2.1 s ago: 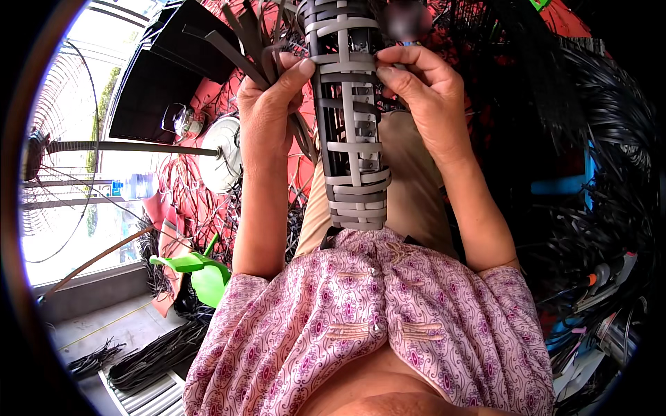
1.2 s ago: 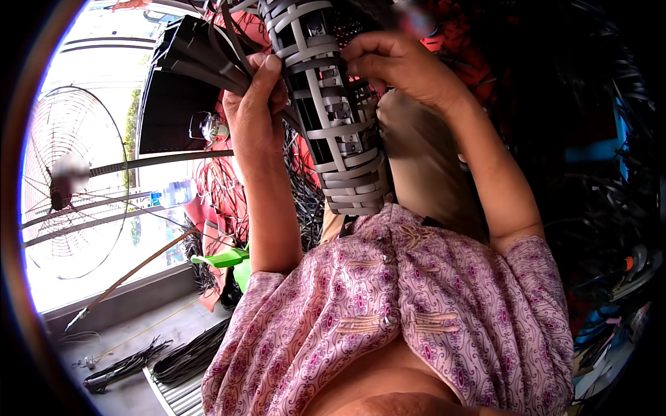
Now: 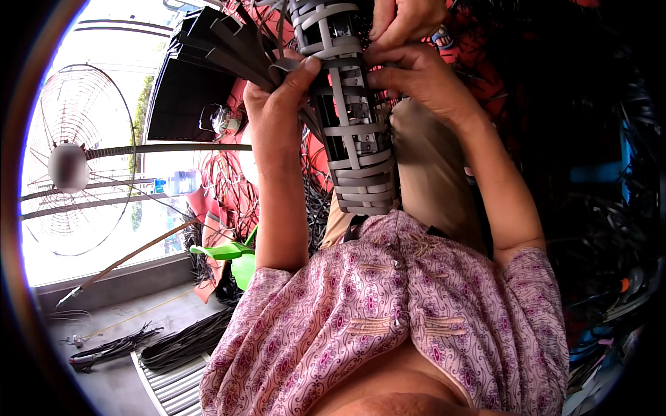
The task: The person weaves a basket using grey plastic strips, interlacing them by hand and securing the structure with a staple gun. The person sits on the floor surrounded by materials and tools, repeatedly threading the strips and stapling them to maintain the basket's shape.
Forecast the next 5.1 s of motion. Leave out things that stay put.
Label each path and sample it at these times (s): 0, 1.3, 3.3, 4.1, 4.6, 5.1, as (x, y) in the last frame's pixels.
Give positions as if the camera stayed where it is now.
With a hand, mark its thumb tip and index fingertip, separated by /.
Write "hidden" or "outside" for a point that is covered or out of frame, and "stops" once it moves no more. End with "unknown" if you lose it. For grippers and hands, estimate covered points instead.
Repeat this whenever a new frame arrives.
grey woven basket: (352, 109) (353, 110) (347, 89) (341, 105) (341, 105) (363, 115)
bundle of grey plastic strips: (255, 64) (322, 60) (284, 43) (296, 13) outside outside
long grey plastic strip: hidden (380, 73) (501, 106) (375, 46) (360, 36) (390, 68)
left hand: (312, 65)/(301, 64) (334, 80)/(333, 58) (307, 8)/(312, 2) (315, 21)/outside outside outside
right hand: (369, 79)/(358, 69) (383, 84)/(370, 75) unknown

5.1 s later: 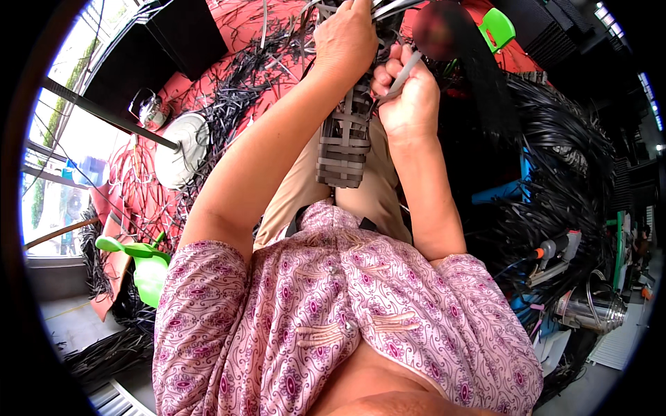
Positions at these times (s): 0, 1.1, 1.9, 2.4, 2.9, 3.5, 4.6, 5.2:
grey woven basket: (349, 109) (352, 74) (333, 75) (322, 75) (330, 61) (328, 76) stops
bundle of grey plastic strips: (380, 10) outside outside (288, 4) (275, 9) (270, 18) (286, 13) (296, 16)
long grey plastic strip: (402, 77) (606, 80) hidden hidden hidden hidden hidden hidden
grey and red staple gun: (560, 250) (560, 250) (560, 250) (563, 230) (567, 242) (561, 135) (425, 29) (423, 27)
left hand: (362, 17)/(363, 13) (344, 1)/(348, 2) unknown
right hand: (408, 52)/(398, 58) (632, 77)/(620, 78) (440, 241)/(439, 233) (567, 216)/(573, 215) (568, 226)/(576, 231) (565, 150)/(560, 146) (426, 59)/(429, 43) (429, 64)/(428, 47)

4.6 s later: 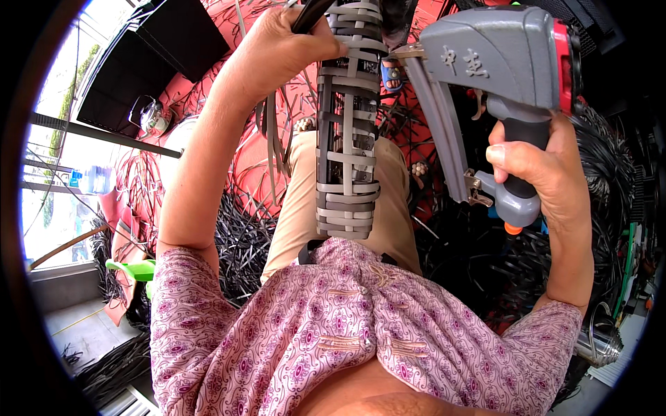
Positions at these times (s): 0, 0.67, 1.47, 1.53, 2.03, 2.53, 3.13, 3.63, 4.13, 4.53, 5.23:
grey woven basket: (349, 125) (346, 125) (351, 120) (348, 123) (355, 138) (368, 145) (347, 162) (344, 179) (338, 183) (335, 187) (330, 181)
bundle of grey plastic strips: (300, 26) (313, 31) (266, 21) (255, 14) (242, 11) (263, 36) (307, 44) (322, 62) (327, 63) (330, 64) (308, 63)
grey and red staple gun: (497, 94) (490, 88) (499, 124) (500, 129) (510, 142) (523, 144) (505, 128) (486, 141) (481, 134) (477, 135) (445, 113)
left hand: (340, 49)/(319, 53) (343, 56)/(322, 59) (296, 61)/(276, 67) (290, 60)/(269, 66) (289, 56)/(270, 63) (316, 74)/(299, 80) (342, 73)/(320, 78) (349, 92)/(332, 90) (350, 95)/(338, 87) (347, 98)/(335, 90) (341, 89)/(333, 84)
right hand: (491, 147)/(493, 107) (492, 153)/(491, 114) (473, 177)/(472, 153) (472, 183)/(471, 159) (470, 196)/(468, 174) (495, 202)/(496, 181) (514, 193)/(515, 171) (508, 190)/(509, 173) (512, 179)/(513, 163) (522, 170)/(521, 161) (538, 133)/(537, 131)

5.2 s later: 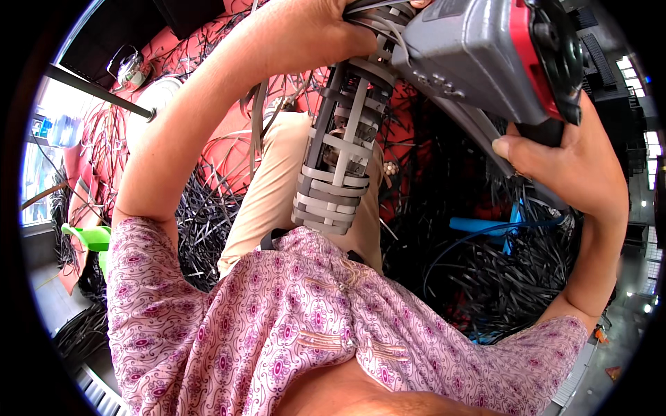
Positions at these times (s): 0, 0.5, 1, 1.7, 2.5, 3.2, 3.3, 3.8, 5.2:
grey woven basket: (349, 125) (370, 114) (368, 125) (372, 100) (363, 120) stops
bundle of grey plastic strips: (349, 12) (309, 16) (294, 27) (295, 21) (284, 53) (344, 31) (361, 42) (362, 53) (359, 20)
grey and red staple gun: (494, 78) (551, 152) (526, 144) (522, 155) (524, 154) (522, 156) (527, 163) (520, 167) (521, 132)
left hand: (375, 45)/(365, 41) (362, 7)/(344, 38) outside outside (380, 15)/(361, 24) (374, 51)/(380, 43) (379, 58)/(392, 49) (378, 67)/(382, 52) (387, 50)/(365, 49)
right hand: (554, 126)/(551, 128) (545, 205)/(540, 203) (526, 186)/(523, 183) (517, 216)/(516, 202) (508, 223)/(511, 207) (510, 218)/(512, 196) (512, 220)/(515, 199) (510, 222)/(515, 193) (509, 203)/(514, 157)

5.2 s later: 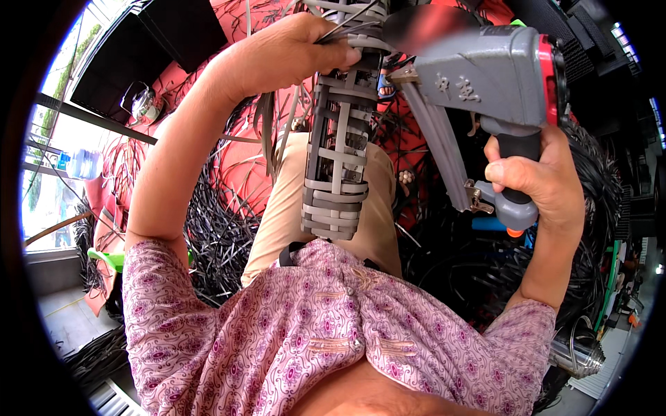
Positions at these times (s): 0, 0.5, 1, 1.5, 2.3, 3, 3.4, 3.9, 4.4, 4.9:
grey woven basket: (341, 130) (342, 131) (349, 130) (338, 135) (341, 132) (342, 121) (342, 123) (343, 122) (346, 100) (347, 113)
bundle of grey plastic strips: (323, 40) (335, 42) (348, 38) (344, 36) (344, 36) (275, 96) (282, 82) (282, 61) (271, 52) (281, 60)
grey and red staple gun: (487, 106) (477, 95) (510, 111) (461, 90) (444, 74) (508, 147) (507, 161) (505, 179) (499, 175) (498, 178)
left hand: (353, 61)/(335, 65) (360, 70)/(338, 68) (359, 66)/(340, 65) (356, 68)/(336, 62) (368, 63)/(346, 59) (374, 37)/(376, 43) (367, 4)/(362, 25) outside/(308, 21) (295, 20)/(302, 39) (313, 37)/(323, 44)
right hand: (489, 178)/(488, 132) (485, 163)/(485, 120) (505, 178)/(506, 159) (480, 161)/(482, 111) (474, 160)/(468, 110) (507, 183)/(505, 160) (509, 191)/(509, 167) (507, 209)/(510, 181) (500, 208)/(498, 210) (500, 210)/(496, 210)

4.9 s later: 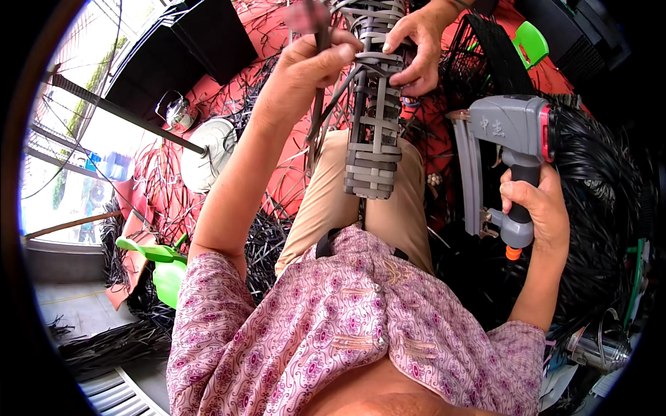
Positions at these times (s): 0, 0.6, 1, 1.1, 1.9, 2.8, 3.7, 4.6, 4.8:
grey woven basket: (375, 104) (379, 115) (377, 126) (377, 128) (381, 147) (374, 132) (367, 125) (370, 116) (368, 114)
bundle of grey plastic strips: (321, 62) (331, 52) (353, 60) (356, 61) (373, 80) (359, 60) (319, 65) (290, 35) (291, 24)
grey and red staple gun: (505, 154) (503, 148) (501, 148) (499, 145) (475, 133) (449, 92) (568, 205) (536, 207) (533, 208)
left hand: (345, 45)/(353, 50) (361, 57)/(367, 60) (377, 77)/(364, 85) (379, 81)/(366, 86) (391, 102)/(373, 101) (377, 83)/(358, 80) (350, 75)/(348, 76) (331, 49)/(334, 49) (327, 35)/(328, 48)
right hand: (509, 181)/(507, 184) (506, 185)/(506, 165) (503, 190)/(505, 155) (501, 192)/(504, 159) (484, 185)/(487, 149) (473, 150)/(465, 117) (580, 217)/(579, 217) (542, 216)/(545, 205) (541, 214)/(543, 205)

